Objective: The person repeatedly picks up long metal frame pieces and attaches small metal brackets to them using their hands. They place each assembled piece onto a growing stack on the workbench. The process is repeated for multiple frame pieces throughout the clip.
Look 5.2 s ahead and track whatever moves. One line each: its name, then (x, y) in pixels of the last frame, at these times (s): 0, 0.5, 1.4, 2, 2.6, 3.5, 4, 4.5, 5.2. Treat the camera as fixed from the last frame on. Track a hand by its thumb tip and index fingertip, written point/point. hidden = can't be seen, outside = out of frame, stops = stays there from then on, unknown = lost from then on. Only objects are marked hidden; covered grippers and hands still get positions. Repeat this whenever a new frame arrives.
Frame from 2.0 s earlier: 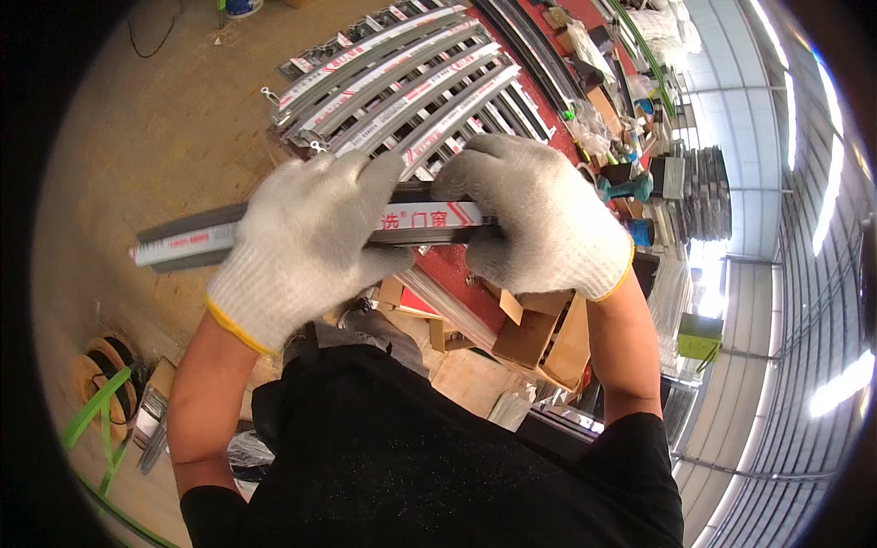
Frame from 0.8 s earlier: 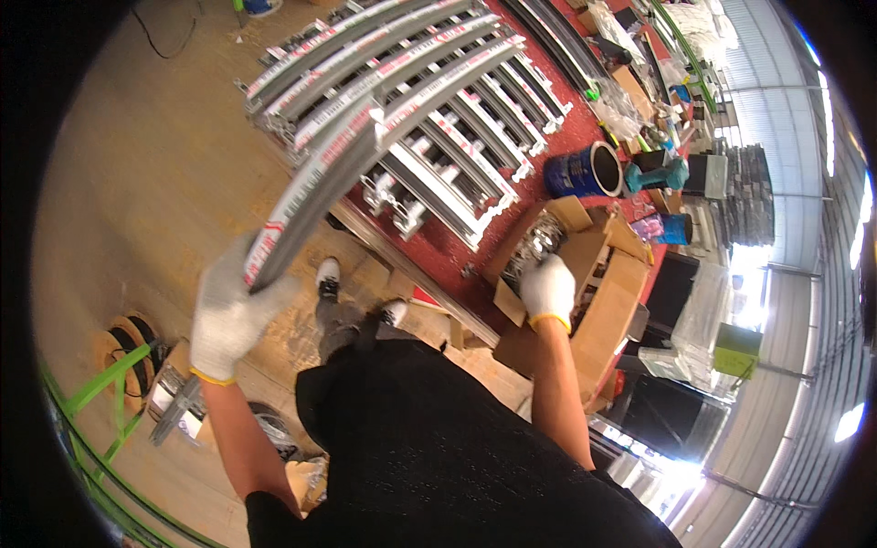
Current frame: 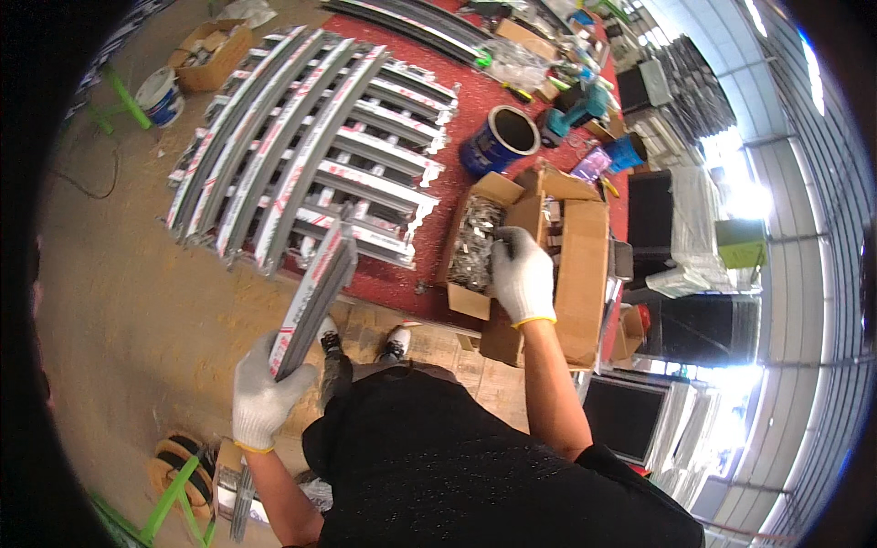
long grey metal frame piece with white printed tape: (286, 356) (283, 347) (310, 351) (329, 364) (331, 376) (345, 340) (338, 343) (340, 346) (338, 353)
silver L-shaped corner bracket: hidden hidden (536, 292) (499, 252) (454, 250) (489, 217) (444, 280) (453, 299) (455, 304)
small thin steel corner plate: hidden hidden hidden hidden hidden hidden (496, 266) (502, 254) (476, 262)
left hand: (307, 371)/(284, 340) (300, 364)/(280, 333) (333, 367)/(307, 340) (341, 394)/(325, 364) (340, 406)/(334, 377) (353, 370)/(332, 329) (340, 360)/(324, 330) (337, 363)/(325, 331) (336, 369)/(323, 335)
right hand: (498, 240)/(502, 233) (593, 249)/(586, 246) (538, 294)/(539, 292) (507, 251)/(515, 246) (460, 258)/(468, 246) (506, 233)/(495, 218) (501, 276)/(496, 249) (508, 264)/(501, 256) (492, 273)/(486, 262)

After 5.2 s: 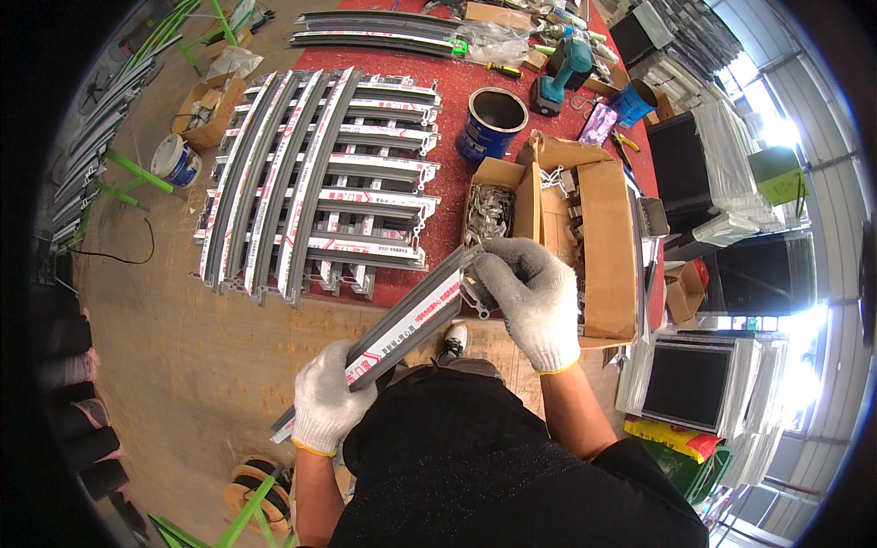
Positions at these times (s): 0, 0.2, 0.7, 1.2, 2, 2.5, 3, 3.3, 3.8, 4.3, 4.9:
long grey metal frame piece with white printed tape: (367, 362) (367, 361) (378, 346) (367, 342) (333, 364) (332, 364) (335, 366) (337, 369) (332, 371) (337, 376) (338, 378)
silver L-shaped corner bracket: (473, 297) (474, 297) (510, 278) (462, 259) (398, 291) (396, 294) (401, 298) (402, 302) (403, 306) (422, 328) (430, 335)
small thin steel corner plate: (471, 255) (470, 255) (497, 224) (476, 232) hidden hidden hidden hidden hidden (408, 282) (417, 288)
left hand: (367, 376)/(351, 348) (366, 379)/(352, 352) (374, 365)/(359, 339) (377, 354)/(355, 322) (348, 378)/(325, 355) (346, 379)/(325, 355) (351, 380)/(328, 357) (349, 384)/(328, 360) (346, 385)/(326, 363) (344, 392)/(328, 367) (343, 392)/(326, 371)
right hand: (488, 263)/(484, 252) (487, 265)/(482, 251) (517, 245)/(509, 230) (494, 255)/(482, 235) (439, 293)/(449, 287) (449, 297)/(455, 294) (463, 306)/(466, 300) (457, 306)/(455, 296) (435, 311)/(428, 304) (415, 286)/(415, 273) (426, 292)/(425, 280)

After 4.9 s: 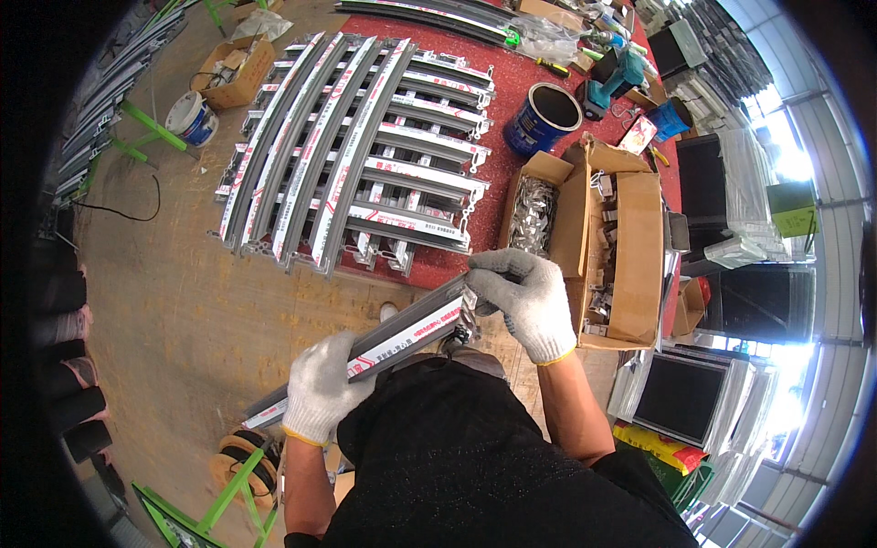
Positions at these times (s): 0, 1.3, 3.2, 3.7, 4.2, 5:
long grey metal frame piece with white printed tape: (366, 358) (279, 243) (413, 346) (415, 347) (418, 349) (425, 343)
silver L-shaped corner bracket: hidden hidden (607, 251) (589, 256) (568, 255) hidden
left hand: (370, 373)/(353, 350) (287, 193)/(284, 197) (423, 357)/(405, 353) (430, 356)/(412, 342) (436, 355)/(416, 340) (447, 348)/(420, 336)
right hand: (476, 276)/(473, 264) (403, 333)/(408, 276) (611, 249)/(600, 253) (599, 262)/(597, 246) (580, 260)/(581, 246) (578, 253)/(576, 247)

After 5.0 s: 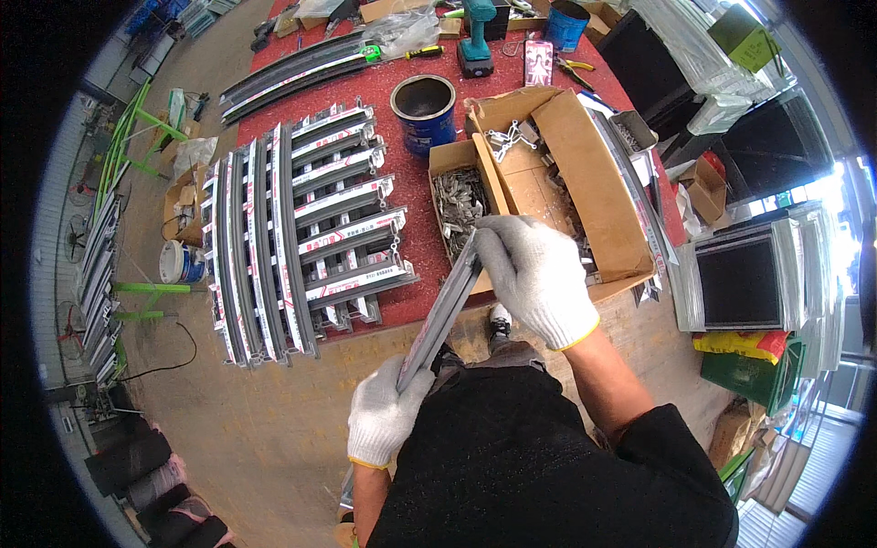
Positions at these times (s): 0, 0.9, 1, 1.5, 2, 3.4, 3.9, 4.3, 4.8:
long grey metal frame piece with white printed tape: (411, 377) (367, 393) (367, 398) (369, 403) (367, 411) (375, 413) (379, 413) (370, 415) (368, 414)
silver L-shaped corner bracket: hidden (391, 272) (385, 276) (379, 279) (375, 286) (379, 301) (383, 298) (356, 305) (358, 312)
small thin steel corner plate: hidden hidden hidden hidden hidden (371, 293) (372, 291) (394, 274) (375, 292)
left hand: (427, 375)/(409, 371) (375, 390)/(371, 396) (375, 397)/(372, 395) (376, 401)/(375, 399) (371, 408)/(376, 406) (378, 424)/(388, 425) (379, 422)/(392, 416) (369, 426)/(390, 416) (366, 430)/(387, 419)
right hand: (483, 240)/(485, 233) (462, 245)/(456, 225) (462, 239)/(456, 221) (459, 219)/(460, 213) (446, 232)/(438, 220) (378, 280)/(363, 270) (386, 284)/(362, 275) (412, 265)/(373, 239) (384, 273)/(371, 273)

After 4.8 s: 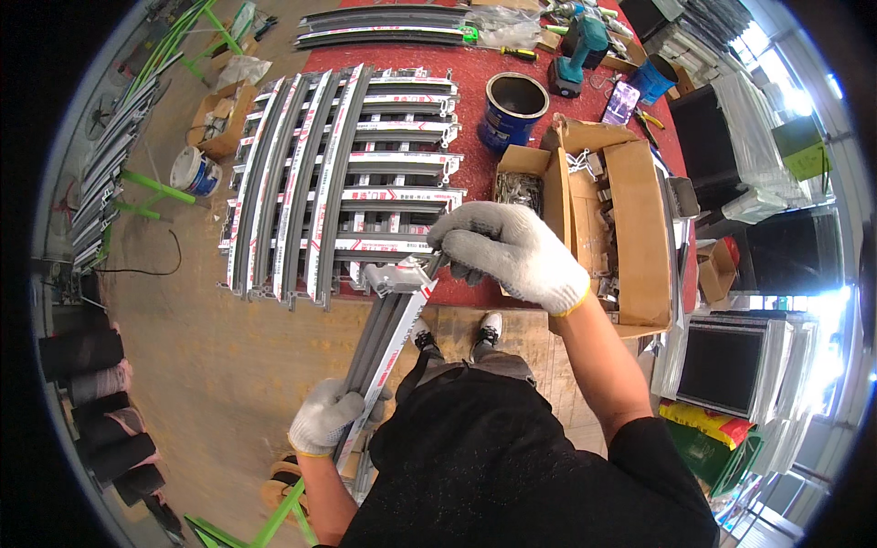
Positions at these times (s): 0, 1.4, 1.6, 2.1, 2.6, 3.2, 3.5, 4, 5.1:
silver L-shaped corner bracket: (385, 277) (402, 288) (401, 282) (398, 284) (394, 283) (396, 282) (390, 282) (397, 286) (419, 295)
small thin steel corner plate: (434, 262) hidden hidden hidden hidden hidden hidden hidden (454, 290)
right hand: (453, 246)/(434, 242) (542, 279)/(535, 271) (522, 311)/(517, 300) (472, 289)/(473, 279) (477, 294)/(478, 284) (472, 287)/(478, 282) (479, 283)/(484, 284) (487, 293)/(482, 294) (504, 264)/(492, 253)

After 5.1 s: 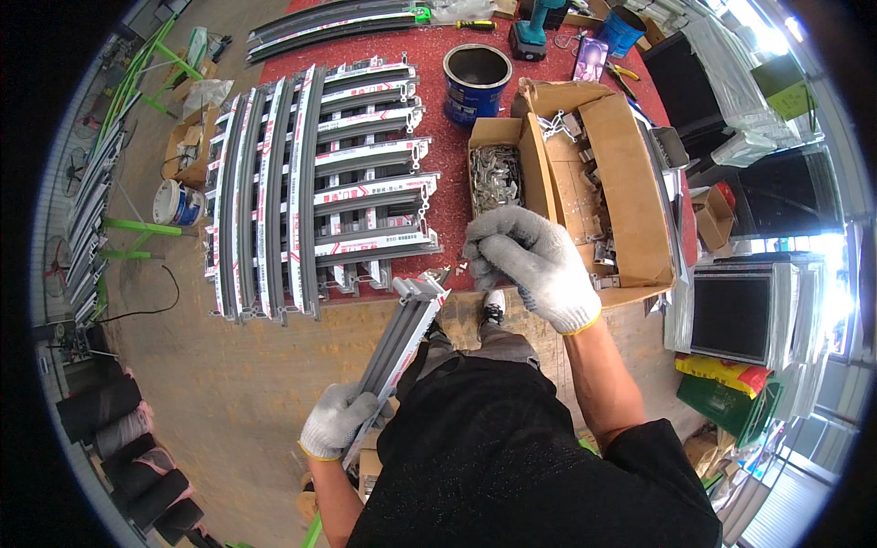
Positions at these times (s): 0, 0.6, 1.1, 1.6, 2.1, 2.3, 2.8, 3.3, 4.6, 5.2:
long grey metal frame piece with white printed tape: (377, 386) (379, 390) (380, 393) (380, 386) (350, 308) (348, 272) (376, 187) (372, 176) (353, 203) (353, 203)
long grey metal frame piece with white printed tape: hidden hidden hidden hidden hidden hidden (317, 8) (317, 8) (331, 11) (257, 83)
silver L-shaped corner bracket: (410, 288) (418, 291) (428, 298) (414, 289) (366, 157) (346, 102) (354, 57) (351, 64) (354, 97) hidden
left hand: (368, 400)/(383, 397) (368, 404)/(384, 400) (370, 404)/(380, 409) (367, 402)/(388, 402) (331, 295)/(367, 320) (330, 227)/(362, 255) (266, 231)/(276, 220) (230, 321)/(239, 308) (257, 375)/(268, 376) (192, 309)/(173, 294)
right hand: (485, 245)/(471, 235) (470, 266)/(459, 248) (473, 284)/(459, 270) (453, 260)/(432, 264) (379, 307)/(386, 310) (338, 311)/(363, 304) (347, 193)/(380, 187) (342, 171)/(374, 166) (369, 30)/(371, 28) (259, 83)/(264, 76)

